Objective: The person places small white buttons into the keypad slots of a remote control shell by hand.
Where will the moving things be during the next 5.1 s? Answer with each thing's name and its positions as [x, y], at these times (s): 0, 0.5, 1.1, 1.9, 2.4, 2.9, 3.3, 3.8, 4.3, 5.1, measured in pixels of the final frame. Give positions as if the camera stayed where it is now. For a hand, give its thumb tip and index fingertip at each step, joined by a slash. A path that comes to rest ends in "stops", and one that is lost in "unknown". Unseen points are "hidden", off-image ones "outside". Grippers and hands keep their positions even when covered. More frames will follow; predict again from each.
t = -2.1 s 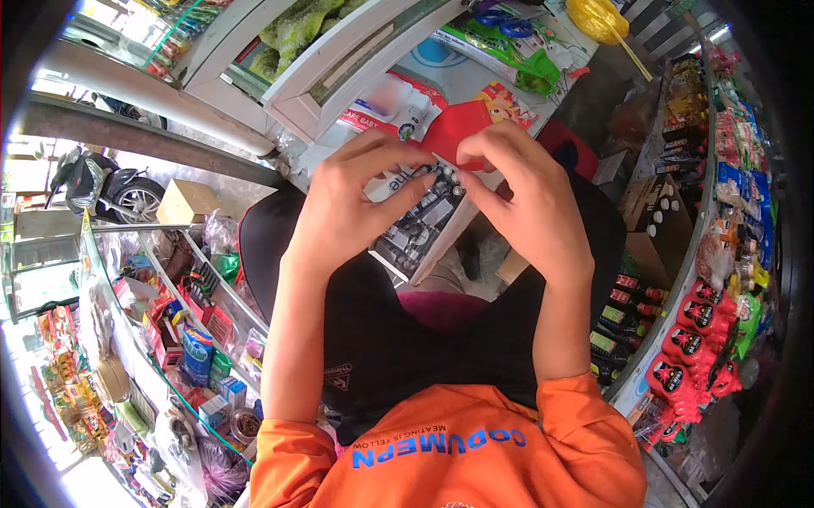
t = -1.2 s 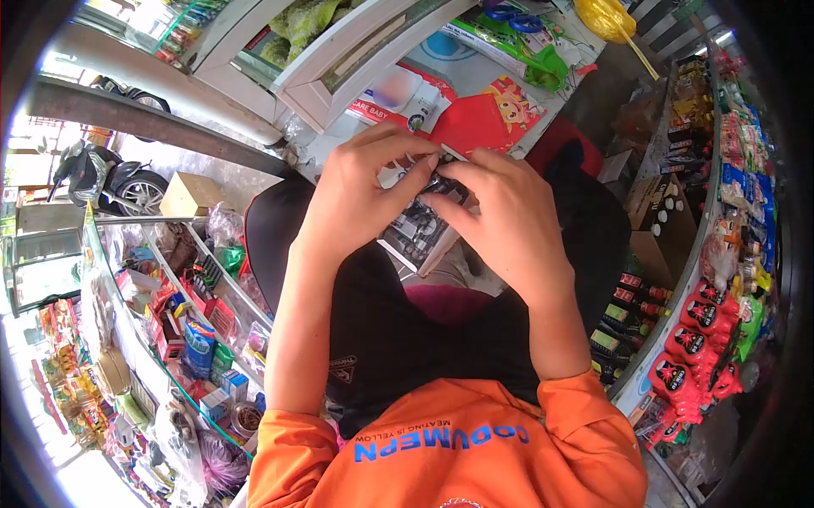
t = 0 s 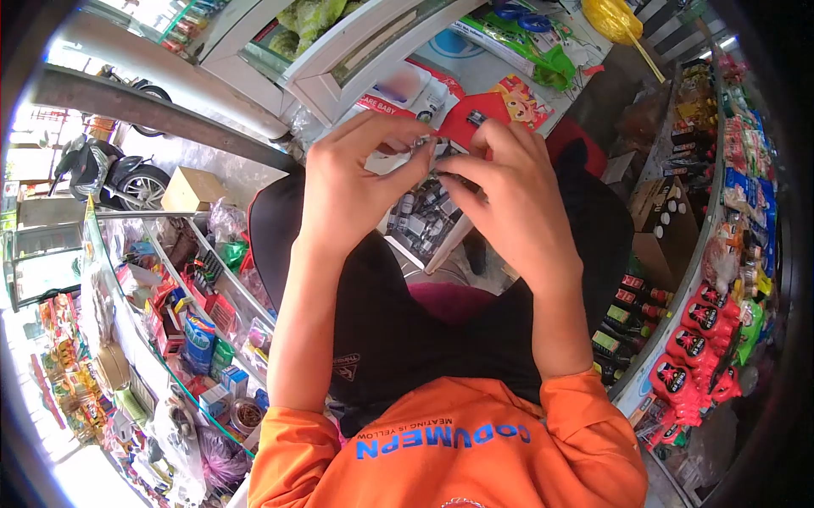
wrapped pair of silver-ended batteries: [424, 144] [421, 125] hidden hidden [444, 148] [444, 162] [424, 171] [437, 161] stops
small wrapped battery pack: hidden hidden hidden [445, 186] [468, 149] [459, 165] [445, 168] hidden hidden hidden
left hand: [424, 153]/[421, 131] [415, 137]/[409, 114] [413, 141]/[417, 121] [408, 134]/[410, 112] [424, 156]/[429, 135] [422, 172]/[429, 152] [428, 184]/[431, 157] [430, 180]/[425, 156] unknown
right hand: [451, 183]/[454, 168] [442, 169]/[448, 149] [452, 163]/[456, 145] [439, 189]/[459, 173] [479, 144]/[483, 134] [457, 176]/[465, 159] [453, 179]/[454, 161] [457, 168]/[446, 136] [480, 147]/[480, 132] [465, 162]/[474, 150]

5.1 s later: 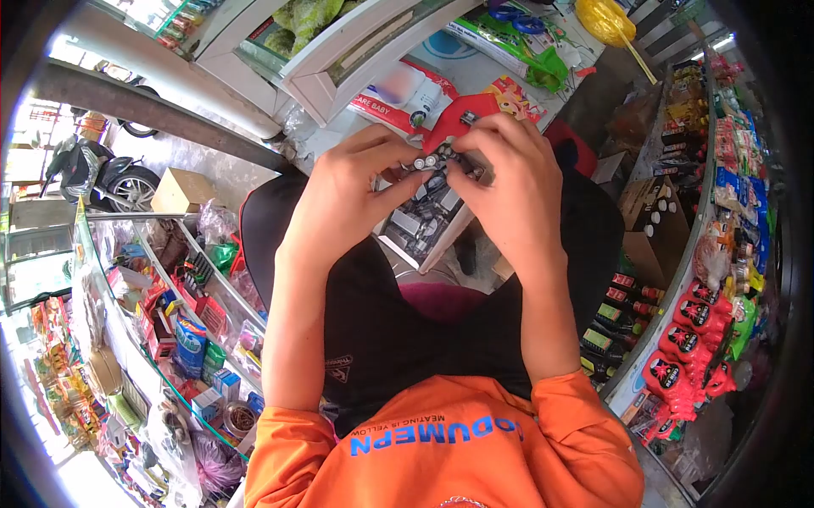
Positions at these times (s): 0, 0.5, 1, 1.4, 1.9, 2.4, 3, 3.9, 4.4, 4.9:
wrapped pair of silver-ended batteries: [425, 163] [417, 156] [408, 146] [410, 146] [403, 139] [400, 136] [393, 130] [399, 130] stops
black and silver battery pack: hidden hidden hidden hidden hidden [442, 185] [498, 86] [490, 82] stops
left hand: [421, 180]/[415, 158] [416, 178]/[409, 156] [404, 164]/[397, 141] [405, 166]/[398, 141] [403, 160]/[394, 136] [401, 153]/[390, 133] [400, 151]/[390, 124] [407, 149]/[393, 129] stops
right hand: [458, 162]/[468, 150] [455, 188]/[453, 172] [448, 202]/[432, 175] [455, 204]/[438, 178] [455, 197]/[441, 174] [451, 202]/[439, 177] [489, 91]/[497, 75] [455, 182]/[446, 168] [481, 164]/[479, 132] [476, 183]/[471, 168]

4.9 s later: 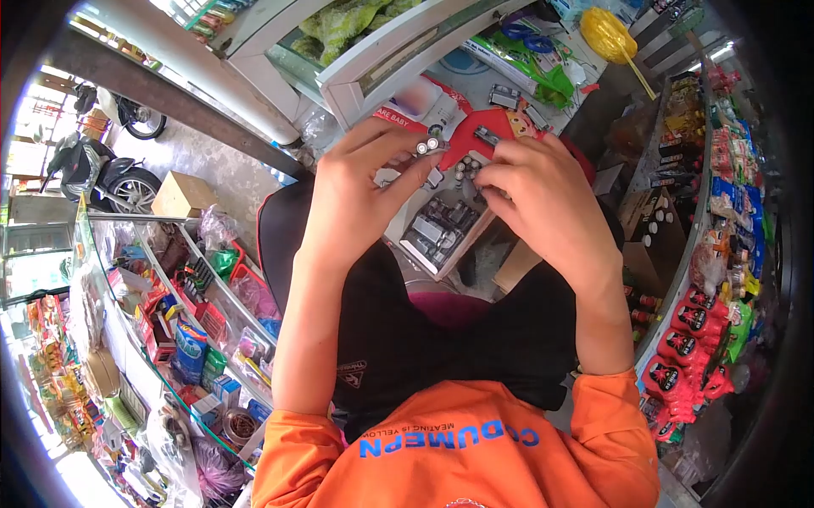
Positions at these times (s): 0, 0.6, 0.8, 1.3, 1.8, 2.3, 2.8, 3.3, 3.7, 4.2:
right hand: [492, 195]/[488, 180] [480, 190]/[475, 173] [485, 193]/[488, 180] [490, 183]/[498, 166] [471, 184]/[459, 161] [470, 175]/[466, 159] [501, 184]/[496, 177] [506, 194]/[515, 175] [495, 193]/[496, 138] [479, 186]/[488, 164]

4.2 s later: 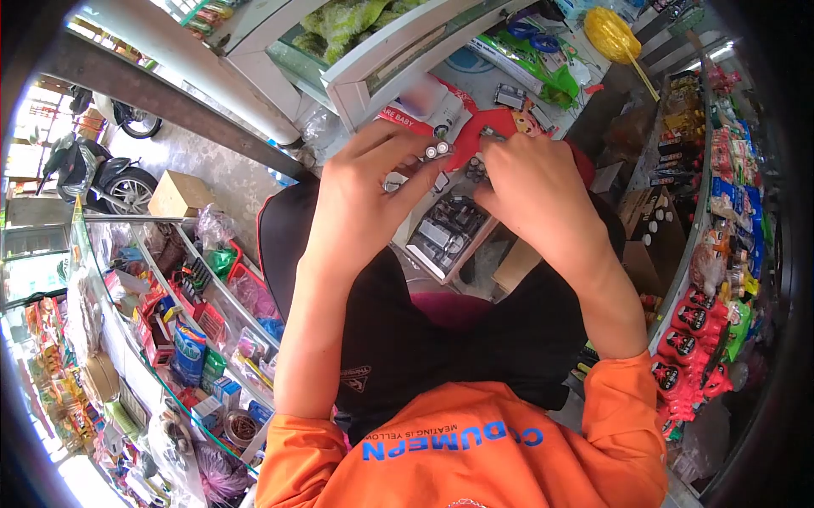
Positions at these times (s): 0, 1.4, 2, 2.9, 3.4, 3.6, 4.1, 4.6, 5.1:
wrapped pair of silver-ended batteries: [438, 150] [444, 156] [476, 179] [473, 186] hidden hidden hidden hidden hidden
left hand: [430, 166]/[422, 145] [441, 176]/[435, 151] [465, 194]/[468, 165] [470, 202]/[480, 132] [452, 195]/[456, 168] [456, 208]/[462, 187] [456, 206]/[458, 188] [463, 212]/[466, 191] [465, 197]/[461, 170]
right hand: [485, 188]/[495, 166] [498, 161]/[504, 133] [511, 177]/[519, 155] [474, 209]/[479, 149] [500, 194]/[518, 181] [495, 195]/[512, 185] [493, 192]/[507, 180] [496, 194]/[507, 187] [484, 201]/[484, 168]

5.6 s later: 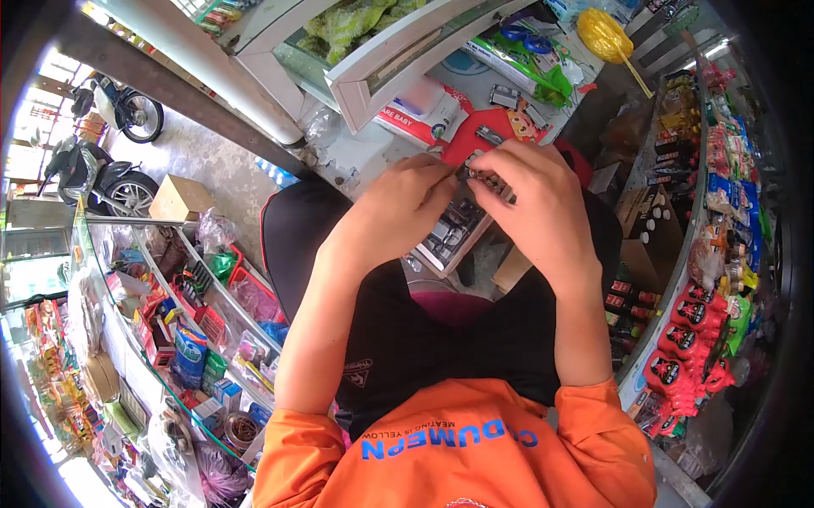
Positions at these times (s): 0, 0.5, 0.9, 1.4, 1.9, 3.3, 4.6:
left hand: [447, 187]/[448, 172] [440, 174]/[444, 163] [435, 170]/[443, 158] [437, 172]/[445, 159] [436, 172]/[444, 154] [456, 205]/[452, 162] [467, 199]/[459, 158]
right hand: [479, 182]/[483, 167] [458, 208]/[472, 190] [454, 241]/[477, 226] [465, 224]/[487, 202] [472, 188]/[484, 180] [483, 189]/[492, 168] [504, 114]/[505, 94]

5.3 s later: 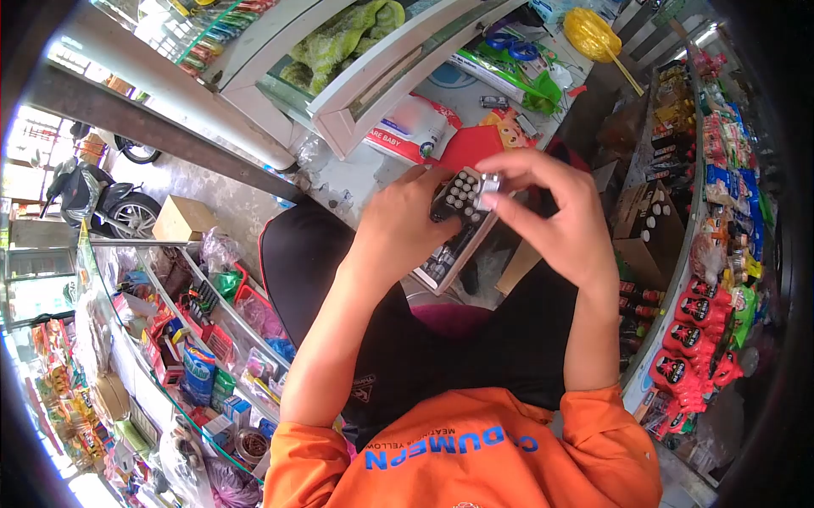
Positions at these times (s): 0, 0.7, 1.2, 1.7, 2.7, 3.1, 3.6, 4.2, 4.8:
wrapped pair of dark batteries: hidden hidden hidden hidden hidden [444, 230] [446, 227] [458, 185] hidden
left hand: [453, 219]/[447, 173] [453, 232]/[448, 171] [441, 220]/[426, 174] [453, 238]/[444, 219] [445, 247]/[441, 220] [449, 248]/[443, 226] [447, 245]/[433, 221] [464, 208]/[461, 185] [453, 229]/[458, 167]
right hand: [490, 201]/[490, 170] [472, 217]/[470, 197] [478, 213]/[483, 199] [514, 218]/[528, 200] [509, 219]/[522, 203] [502, 213]/[511, 196] [480, 222]/[488, 209] [486, 220]/[487, 190] [519, 216]/[514, 194]

